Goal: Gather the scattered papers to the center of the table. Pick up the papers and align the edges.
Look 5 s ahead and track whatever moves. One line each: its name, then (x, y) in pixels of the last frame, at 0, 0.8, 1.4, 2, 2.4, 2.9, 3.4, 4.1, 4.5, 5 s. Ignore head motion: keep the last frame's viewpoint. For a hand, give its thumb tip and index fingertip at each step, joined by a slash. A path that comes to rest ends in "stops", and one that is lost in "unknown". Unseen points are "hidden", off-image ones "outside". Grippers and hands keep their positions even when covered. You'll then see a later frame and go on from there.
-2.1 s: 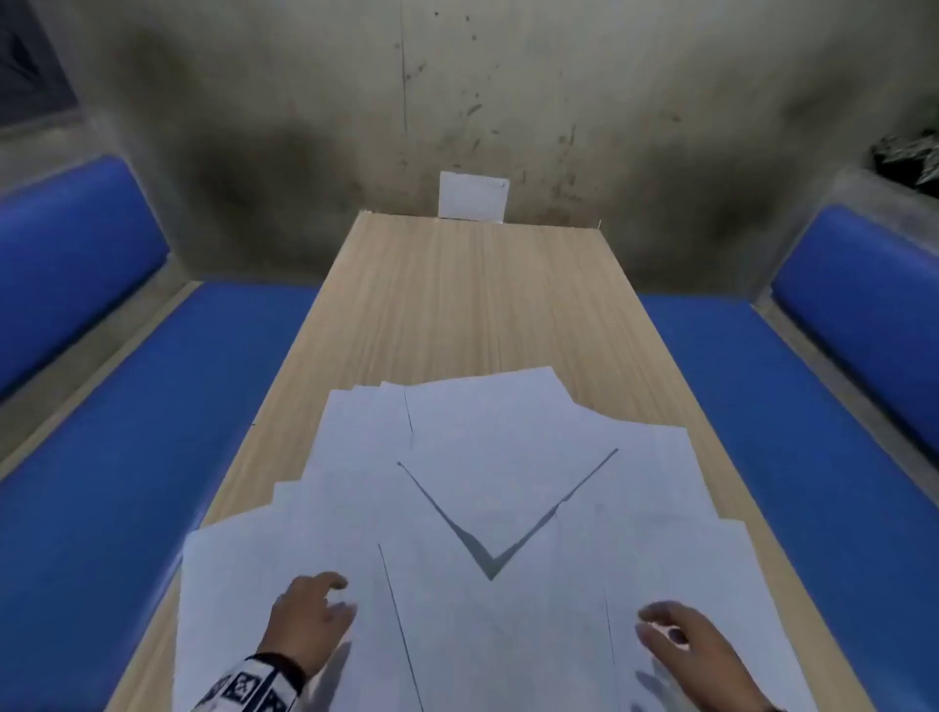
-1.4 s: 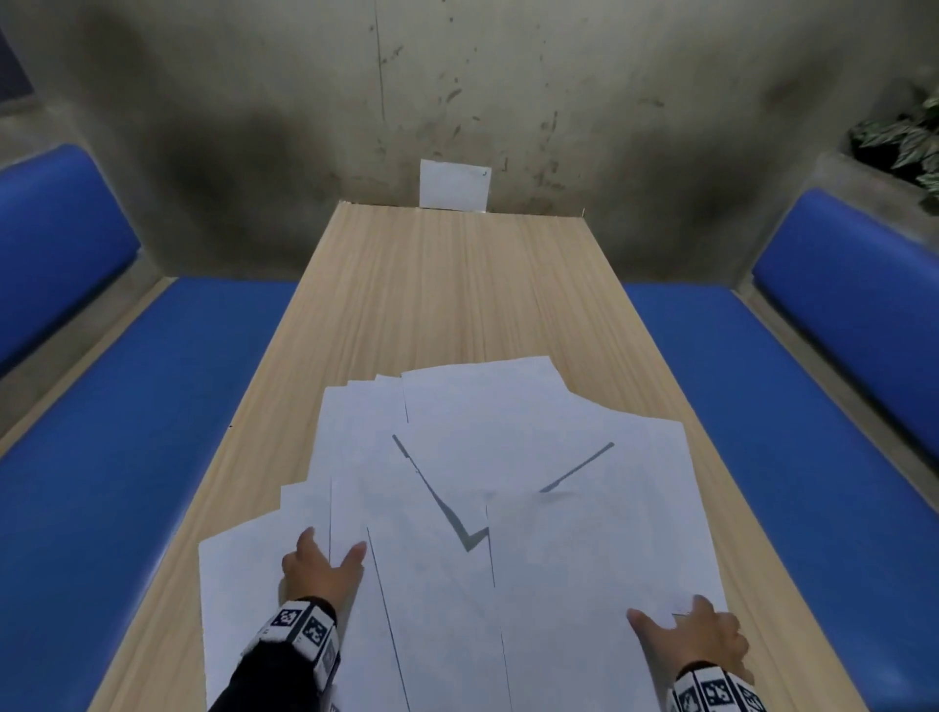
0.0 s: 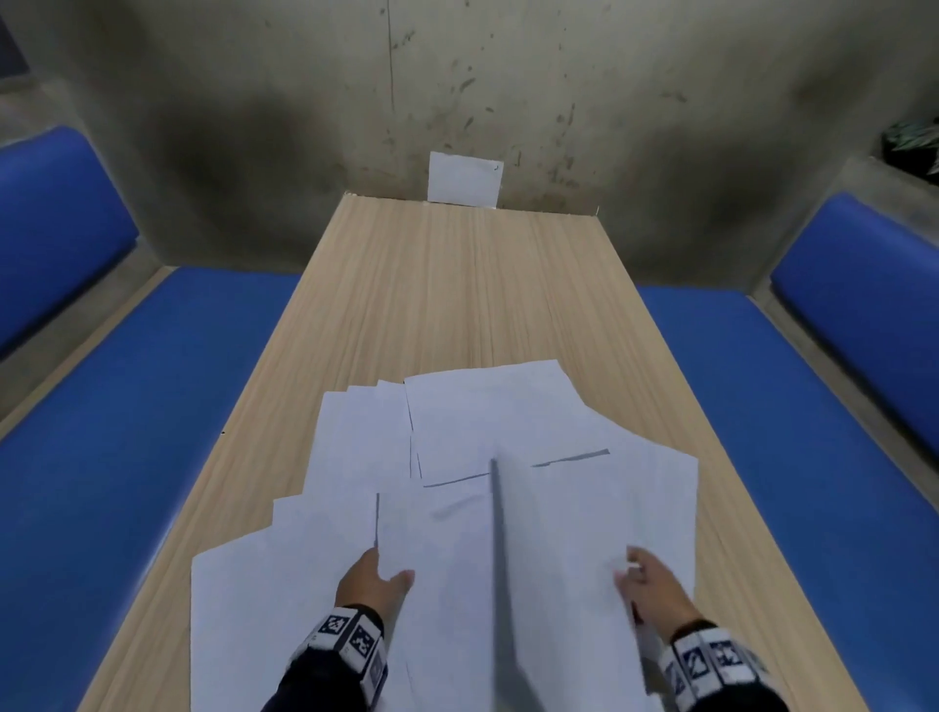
stack of white paper sheets: (491, 558) (466, 524) (467, 521) (475, 535) (515, 540) (522, 525) (555, 393) (548, 454) (531, 490) (520, 485)
left hand: (409, 563)/(389, 559) (419, 582)/(383, 550) (421, 574)/(382, 544) (373, 529)/(393, 566) (446, 565)/(419, 534) (462, 568)/(455, 537) (458, 480)/(447, 459) (434, 546)/(415, 489) (432, 561)/(416, 499) (423, 570)/(407, 509)
right hand: (617, 580)/(615, 566) (485, 483)/(476, 482) (451, 478)/(444, 467) (555, 625)/(530, 626) (639, 576)/(663, 575) (566, 552)/(579, 560) (620, 474)/(632, 454) (614, 500)/(603, 456) (642, 528)/(629, 468) (617, 553)/(597, 476)

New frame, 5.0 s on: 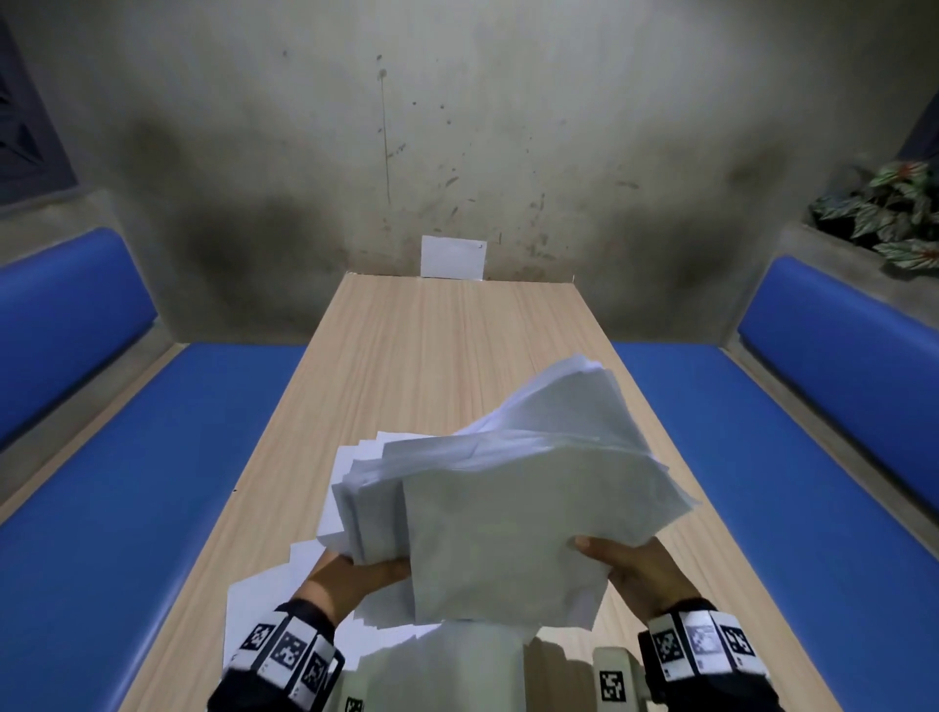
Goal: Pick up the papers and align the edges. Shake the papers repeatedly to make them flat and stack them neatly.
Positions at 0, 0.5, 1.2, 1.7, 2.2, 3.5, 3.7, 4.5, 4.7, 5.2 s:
stack of white paper sheets: (502, 511) (487, 561) (478, 539) (472, 544) (460, 540) (417, 587) (422, 592) (446, 452) (440, 534) (436, 517)
left hand: (420, 584)/(406, 542) (315, 577)/(384, 542) (401, 571)/(380, 515) (406, 554)/(393, 539) (398, 578)/(394, 548) (368, 619)/(333, 606) (366, 606)/(322, 600) (368, 547)/(358, 516) (383, 554)/(369, 519) (373, 523)/(361, 491)
right hand: (584, 562)/(571, 504) (574, 600)/(564, 578) (547, 580)/(537, 529) (547, 562)/(548, 493) (516, 582)/(515, 536) (475, 616)/(480, 610) (474, 604)/(484, 606) (493, 534)/(501, 491) (497, 539)/(506, 492) (503, 521)/(509, 492)

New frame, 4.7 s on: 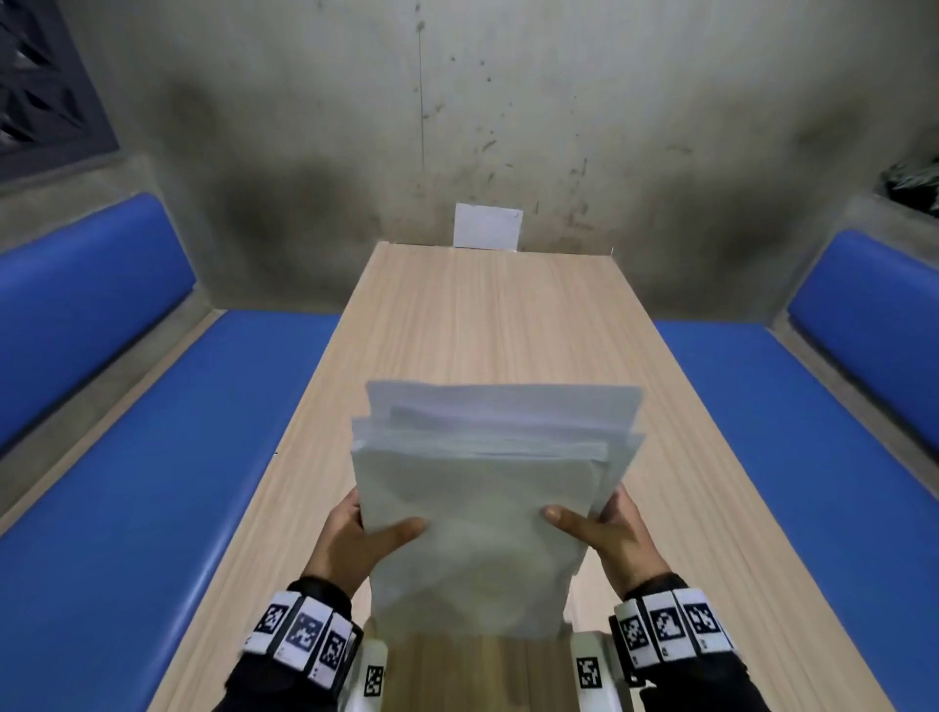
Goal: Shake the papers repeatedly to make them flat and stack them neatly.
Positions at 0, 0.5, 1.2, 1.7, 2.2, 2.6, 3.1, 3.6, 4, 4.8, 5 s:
stack of white paper sheets: (484, 506) (482, 490) (480, 515) (478, 515) (472, 531) (490, 498) (500, 516) (493, 526) (507, 512) (509, 505) (508, 525)
left hand: (427, 523)/(413, 488) (420, 493)/(407, 460) (409, 510)/(405, 486) (401, 485)/(339, 421) (394, 464)/(386, 449) (378, 476)/(375, 465) (393, 530)/(371, 512) (385, 507)/(370, 481) (471, 454)/(484, 456) (440, 493)/(433, 467) (450, 542)/(431, 504)
right hand: (544, 514)/(551, 468) (548, 497)/(556, 469) (548, 524)/(554, 480) (551, 517)/(546, 499) (592, 525)/(609, 495) (584, 495)/(594, 484) (580, 542)/(589, 520) (603, 512)/(597, 506) (586, 460)/(588, 439) (576, 493)/(581, 467) (565, 543)/(563, 512)

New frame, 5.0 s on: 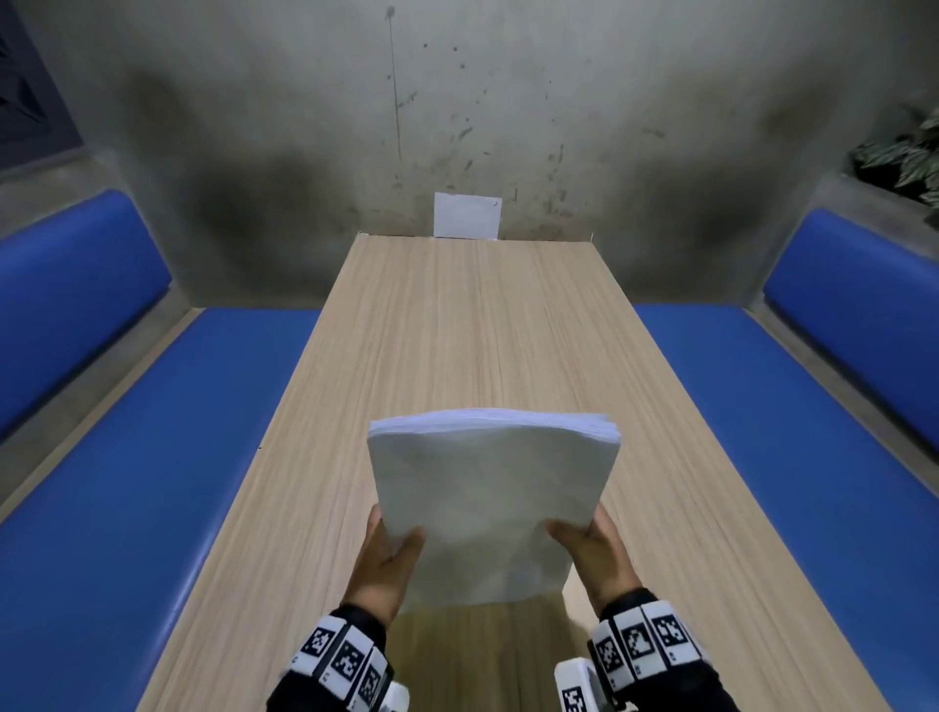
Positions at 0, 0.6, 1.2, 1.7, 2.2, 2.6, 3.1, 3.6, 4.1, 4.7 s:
stack of white paper sheets: (490, 505) (473, 486) (474, 481) (476, 503) (476, 520) (485, 480) (491, 487) (477, 500) (480, 514) (480, 513)
left hand: (433, 523)/(414, 489) (397, 465)/(364, 429) (366, 454)/(375, 440) (380, 504)/(358, 490) (392, 552)/(371, 527) (424, 463)/(398, 390) (413, 474)/(413, 454) (419, 501)/(392, 465) (409, 470)/(417, 411) (407, 470)/(396, 412)
right hand: (545, 519)/(543, 489) (576, 535)/(556, 508) (592, 495)/(613, 457) (569, 506)/(577, 481) (566, 532)/(575, 508) (580, 442)/(560, 437) (553, 485)/(562, 447) (536, 507)/(559, 458) (560, 467)/(627, 399) (567, 482)/(563, 425)

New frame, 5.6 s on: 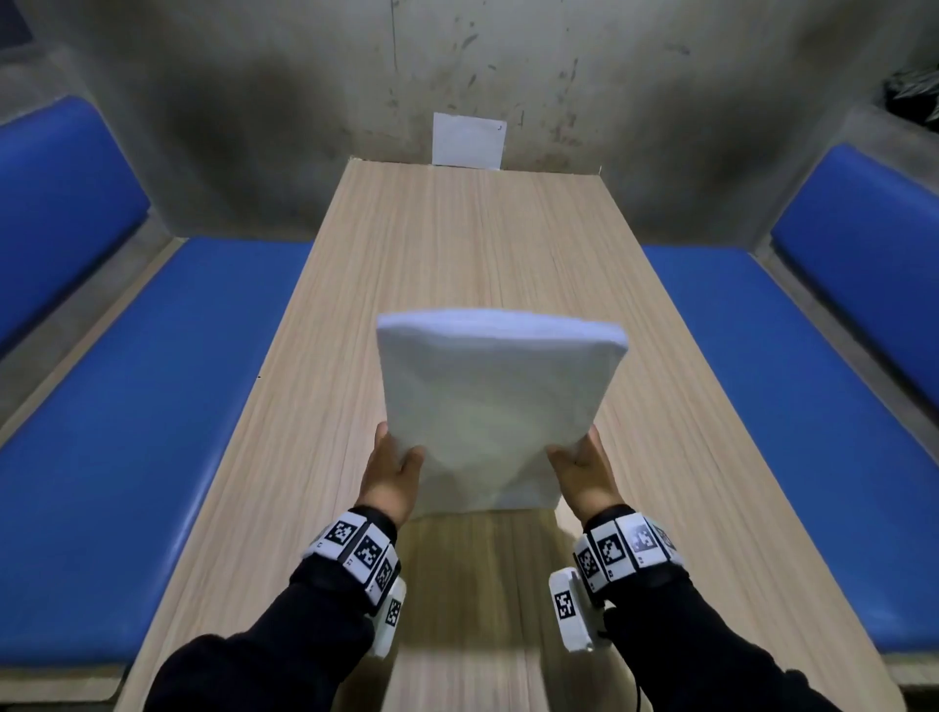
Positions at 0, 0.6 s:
stack of white paper sheets: (491, 411) (489, 502)
left hand: (421, 446)/(399, 420) (433, 485)/(403, 481)
right hand: (552, 449)/(551, 416) (551, 494)/(564, 484)

